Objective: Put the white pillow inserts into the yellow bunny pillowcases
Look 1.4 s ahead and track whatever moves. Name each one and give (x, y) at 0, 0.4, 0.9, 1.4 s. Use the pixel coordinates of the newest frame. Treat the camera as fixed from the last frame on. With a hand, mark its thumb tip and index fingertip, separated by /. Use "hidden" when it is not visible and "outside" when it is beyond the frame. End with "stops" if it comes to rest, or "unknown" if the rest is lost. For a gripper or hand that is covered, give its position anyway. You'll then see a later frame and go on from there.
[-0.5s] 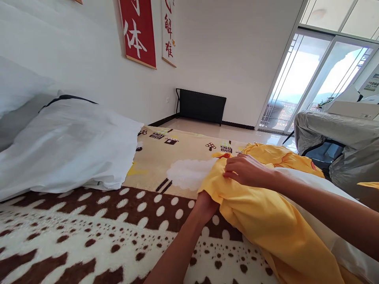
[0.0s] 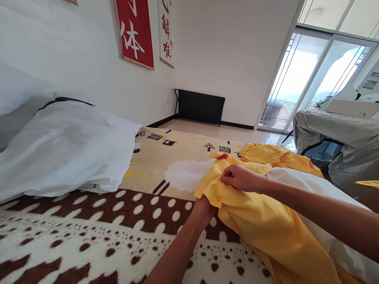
right hand: (222, 180)/(229, 184) (227, 166)/(232, 172) (221, 169)/(225, 174) (217, 170)/(223, 176)

